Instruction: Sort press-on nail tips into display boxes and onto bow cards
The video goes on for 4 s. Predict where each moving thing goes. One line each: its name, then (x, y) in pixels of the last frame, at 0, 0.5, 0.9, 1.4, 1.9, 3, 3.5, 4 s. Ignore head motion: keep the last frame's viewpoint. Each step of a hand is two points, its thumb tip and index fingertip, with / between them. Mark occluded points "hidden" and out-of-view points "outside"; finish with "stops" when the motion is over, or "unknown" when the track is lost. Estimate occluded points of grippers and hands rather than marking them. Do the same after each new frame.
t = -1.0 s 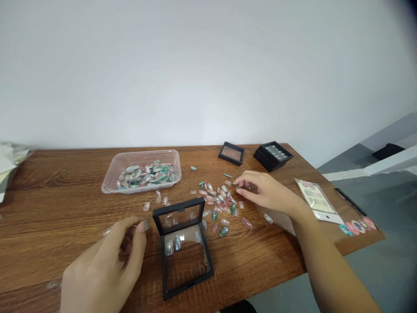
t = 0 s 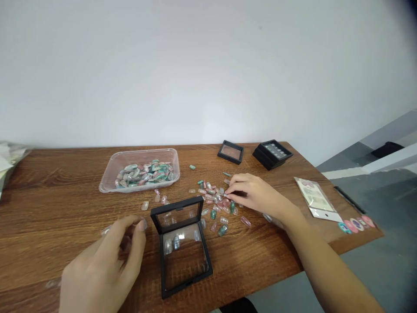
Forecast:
right hand: (228, 196)/(226, 197) (227, 194)/(229, 197) (227, 195)/(223, 196) (229, 191)/(229, 195) (232, 195)/(227, 195) (229, 189)/(226, 190) (226, 184)/(226, 187) (232, 184)/(233, 187)

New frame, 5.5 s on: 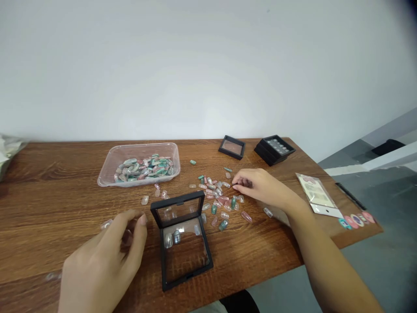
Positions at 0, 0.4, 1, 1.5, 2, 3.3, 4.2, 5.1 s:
glittery silver-lilac nail tip: hidden hidden hidden hidden hidden (235, 189) (231, 188) (189, 234)
left hand: (138, 222)/(137, 218) (138, 222)/(136, 218) (138, 223)/(135, 217) (138, 222)/(135, 217) (139, 222)/(135, 217) (138, 221)/(136, 218) (167, 277)/(145, 203) (178, 275)/(160, 202)
right hand: (235, 185)/(234, 187) (237, 185)/(234, 185) (235, 179)/(234, 184) (239, 179)/(233, 179) (238, 198)/(234, 197) (237, 192)/(235, 191) (235, 191)/(233, 192) (194, 233)/(193, 232)

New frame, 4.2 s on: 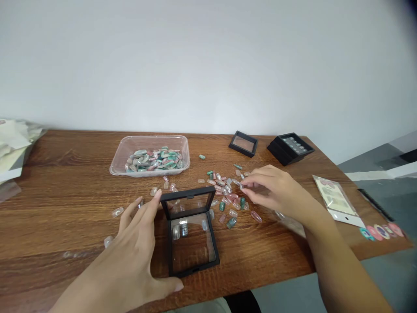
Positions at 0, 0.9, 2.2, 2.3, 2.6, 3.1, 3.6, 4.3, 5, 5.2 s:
glittery silver-lilac nail tip: (242, 186) (191, 231) (189, 228) stops
pale blue-grey nail tip: (205, 225) hidden (200, 229) (199, 228) (196, 225) stops
small silver-blue nail tip: hidden hidden hidden hidden hidden hidden (242, 176) (202, 225) stops
left hand: (173, 268)/(155, 195) (184, 267)/(169, 194) (184, 267)/(170, 195) (184, 267)/(170, 195) (181, 266)/(167, 196) (178, 261)/(162, 199) (179, 259)/(163, 201) (182, 263)/(169, 193) stops
right hand: (245, 189)/(243, 190) (201, 229)/(200, 227) (207, 228)/(206, 226) (206, 229)/(205, 225) (212, 224)/(209, 222) (252, 177)/(246, 175) (245, 177)/(242, 177) (215, 226)/(213, 225) (212, 226)/(211, 222) (213, 226)/(210, 221)

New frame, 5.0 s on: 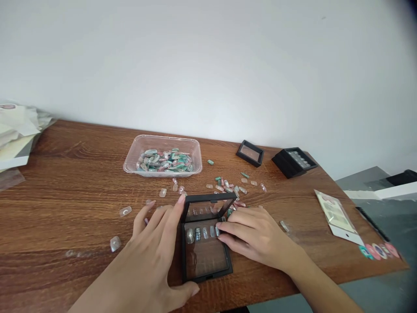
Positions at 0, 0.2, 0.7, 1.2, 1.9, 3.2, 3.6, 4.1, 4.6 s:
left hand: (186, 270)/(184, 199) (185, 271)/(184, 199) (185, 272)/(184, 198) (186, 268)/(178, 198) (185, 260)/(174, 195) (184, 260)/(175, 196) stops
right hand: (222, 234)/(220, 230) (223, 234)/(219, 228) (222, 235)/(220, 229) (242, 198)/(237, 197) (244, 190)/(240, 185) (245, 192)/(243, 198) (245, 199)/(243, 200) (252, 197)/(247, 197) (252, 191)/(249, 194)

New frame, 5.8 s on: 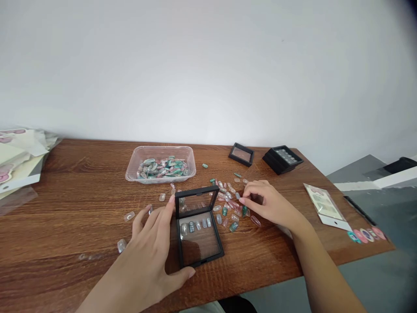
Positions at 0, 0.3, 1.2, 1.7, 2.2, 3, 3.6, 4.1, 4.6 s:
large shiny silver nail tip: (184, 229) (184, 229) (184, 229) (183, 231) (186, 244) (185, 249) stops
wide grey shimmer nail tip: (238, 197) (238, 195) (238, 193) (238, 193) (238, 193) (233, 201) (224, 217) (207, 228) (186, 230)
left hand: (186, 257)/(173, 198) (186, 256)/(173, 197) (180, 243)/(184, 221) (181, 241)/(186, 224) (182, 249)/(186, 243) (182, 256)/(184, 255) (186, 265)/(172, 227) (186, 268)/(177, 226) (187, 270)/(179, 231)
right hand: (240, 197)/(246, 203) (240, 196)/(238, 196) (239, 195)/(238, 193) (240, 195)/(238, 192) (240, 195)/(238, 192) (237, 203)/(234, 199) (228, 219)/(225, 216) (210, 230)/(207, 226) (189, 232)/(185, 229)

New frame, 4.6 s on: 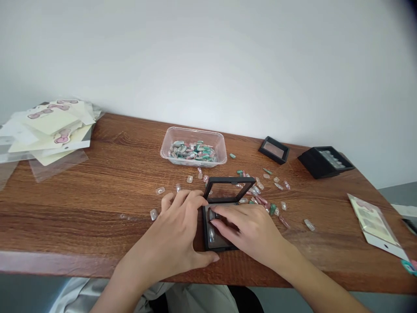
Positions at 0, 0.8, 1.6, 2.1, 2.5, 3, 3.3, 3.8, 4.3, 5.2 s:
left hand: (210, 252)/(208, 215) (211, 251)/(209, 209) (204, 238)/(205, 207) (203, 236)/(204, 206) (202, 235)/(203, 206) (202, 236)/(203, 204) (203, 236)/(204, 203) stops
right hand: (216, 218)/(211, 214) (220, 219)/(216, 214) (263, 183)/(257, 184) (263, 192)/(258, 192) (266, 191)/(264, 191) (267, 187)/(261, 185) (268, 188)/(270, 189) (279, 200)/(277, 200) (276, 183)/(267, 179) (264, 188)/(257, 185)

